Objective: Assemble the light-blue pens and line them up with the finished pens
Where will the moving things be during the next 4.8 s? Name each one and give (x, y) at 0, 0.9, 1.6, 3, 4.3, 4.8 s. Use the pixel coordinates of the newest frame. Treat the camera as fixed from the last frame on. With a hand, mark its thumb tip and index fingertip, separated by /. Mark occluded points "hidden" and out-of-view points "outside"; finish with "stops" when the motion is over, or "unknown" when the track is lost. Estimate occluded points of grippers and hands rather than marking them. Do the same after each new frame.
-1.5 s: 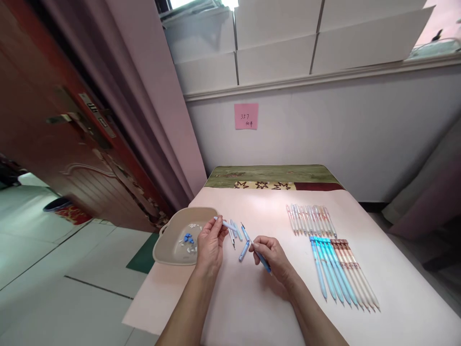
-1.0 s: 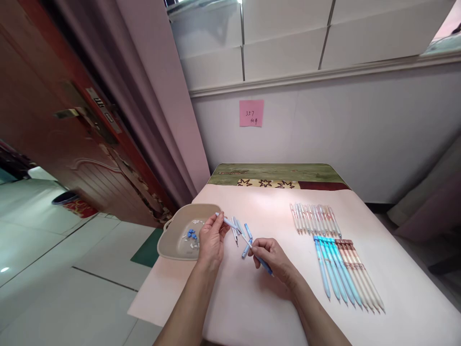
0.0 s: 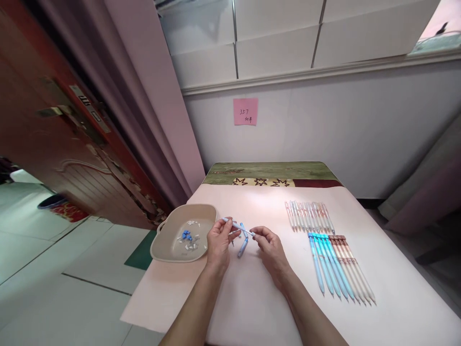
light-blue upper pen barrel with refill: (257, 236) (260, 236) (258, 238) (253, 257) (246, 224) (267, 223)
pale-blue tapered lower pen barrel: (230, 223) (238, 224) (237, 224) (244, 230) (265, 226) (274, 240)
left hand: (233, 219)/(231, 220) (242, 222)/(237, 222) (242, 223)/(238, 223) (250, 228)/(246, 227) unknown
right hand: (256, 236)/(253, 234) (253, 233)/(254, 238) (252, 235)/(252, 238) (249, 240)/(248, 250) (265, 227)/(250, 221) (273, 239)/(271, 229)

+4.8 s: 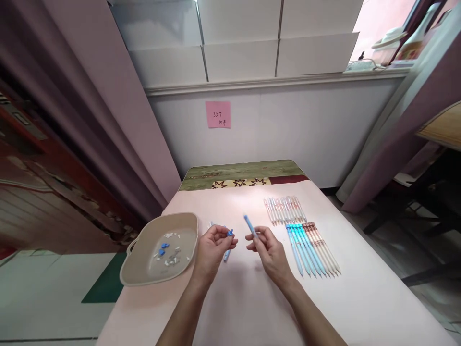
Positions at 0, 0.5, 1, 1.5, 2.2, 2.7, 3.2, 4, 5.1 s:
light-blue upper pen barrel with refill: (249, 224) (253, 252) (255, 265) (281, 243) (286, 236) (287, 235) (286, 231) (288, 241) (288, 241)
pale-blue tapered lower pen barrel: (257, 239) (270, 264) (272, 285) (286, 260) (292, 254) (295, 256) (294, 254) (299, 267) (299, 267)
small blue pen clicker cap: (230, 233) (234, 247) (244, 252) (278, 232) (282, 224) (282, 226) (281, 221) (284, 229) (284, 229)
left hand: (237, 235)/(229, 234) (236, 257)/(234, 251) (246, 259)/(247, 252) (276, 230)/(280, 228) (284, 242)/(282, 231) (291, 239)/(287, 223) (289, 237)/(288, 222) (221, 329)/(228, 330) (220, 332)/(225, 334)
right hand: (256, 239)/(254, 229) (270, 268)/(262, 258) (272, 287)/(265, 278) (287, 262)/(287, 259) (298, 258)/(297, 258) (303, 261)/(301, 265) (300, 261)/(298, 263) (277, 293)/(288, 306) unknown

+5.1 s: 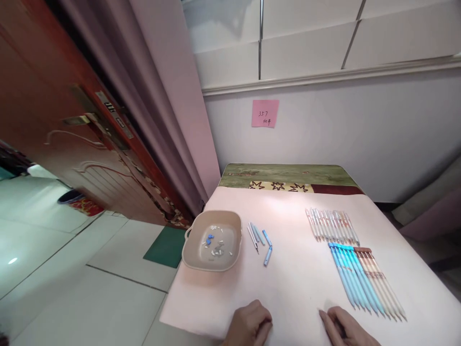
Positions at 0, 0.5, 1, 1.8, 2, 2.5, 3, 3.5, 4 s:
white ink refill: (253, 239) (253, 239) (253, 237) (250, 239) (275, 238) (291, 246) (293, 246) (287, 244) (287, 250)
light-blue upper pen barrel: (268, 257) (268, 257) (268, 257) (268, 257) (268, 257) (268, 257) (271, 252) (274, 248) (275, 251)
left hand: (265, 325)/(270, 329) (268, 286)/(271, 289) (262, 292)/(265, 298) (206, 233)/(208, 233) (223, 238)/(225, 239) (269, 235)/(264, 223) (277, 232)/(277, 229) (274, 257)/(273, 256) (278, 256)/(276, 262)

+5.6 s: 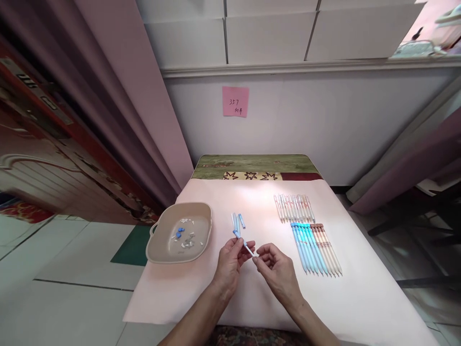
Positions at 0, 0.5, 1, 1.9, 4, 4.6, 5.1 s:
white ink refill: (250, 251) (254, 251) (258, 252) (236, 245) (239, 246) (242, 243) hidden
light-blue upper pen barrel: (239, 238) (249, 242) (215, 229) (235, 259) (239, 255) (245, 248) (247, 251)
left hand: (245, 238)/(245, 242) (257, 247)/(255, 249) (224, 232)/(221, 232) (180, 230)/(181, 229) unknown
right hand: (255, 256)/(257, 256) (257, 255)/(261, 256) (263, 261)/(263, 258) (237, 251)/(236, 248) (243, 252)/(243, 252) (251, 246)/(249, 246) (250, 249)/(250, 250)

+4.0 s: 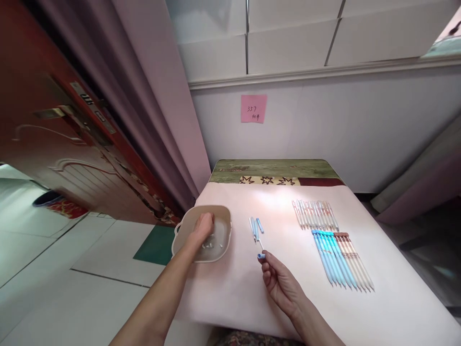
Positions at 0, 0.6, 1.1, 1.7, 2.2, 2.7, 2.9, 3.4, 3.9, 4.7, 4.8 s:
white ink refill: (261, 248) (266, 245) hidden hidden (263, 252) (262, 248) (262, 248) (265, 247) (270, 248) stops
light-blue upper pen barrel: (261, 258) (269, 251) (271, 253) (269, 257) (264, 262) (265, 260) (266, 259) (263, 254) (270, 254) (273, 259) (259, 252)
right hand: (267, 254)/(265, 254) (275, 249)/(273, 249) (275, 251)/(274, 252) (272, 257)/(272, 256) (265, 263)/(262, 265) (265, 260)/(262, 263) (266, 259)/(263, 263) (266, 254)/(263, 258) (274, 256)/(270, 259) (281, 259)/(269, 266) (282, 258)/(274, 259)

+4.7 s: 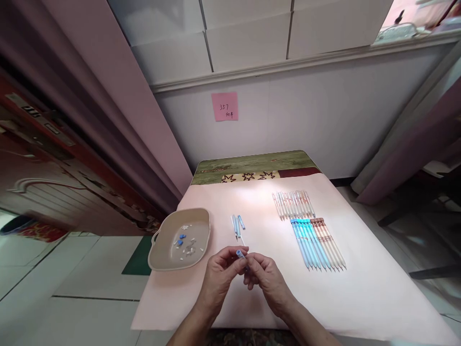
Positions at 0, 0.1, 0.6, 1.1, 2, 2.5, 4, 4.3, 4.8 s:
white ink refill: (243, 245) (244, 247) (246, 248) (244, 235) (234, 248) (228, 251) (220, 246) (229, 245) (247, 254)
light-blue upper pen barrel: (241, 257) (228, 252) (213, 252) (217, 257) (229, 267) (223, 270) (222, 275) (228, 279) (239, 285)
pale-blue tapered lower pen barrel: (235, 225) (235, 225) (235, 225) (235, 225) (235, 225) (235, 225) (268, 223) (268, 228) (265, 226)
left hand: (246, 258)/(246, 252) (231, 252)/(231, 246) (213, 250)/(214, 246) (219, 255)/(223, 250) (231, 267)/(237, 266) (225, 264)/(233, 269) (223, 254)/(230, 261) (230, 256)/(237, 265) (246, 264)/(251, 276)
right hand: (249, 255)/(240, 264) (252, 254)/(247, 256) (253, 256)/(253, 261) (243, 238)/(242, 233) (234, 242)/(232, 250) (228, 245)/(228, 247) (259, 224)/(256, 226) (258, 231)/(252, 234) (261, 227)/(248, 228)

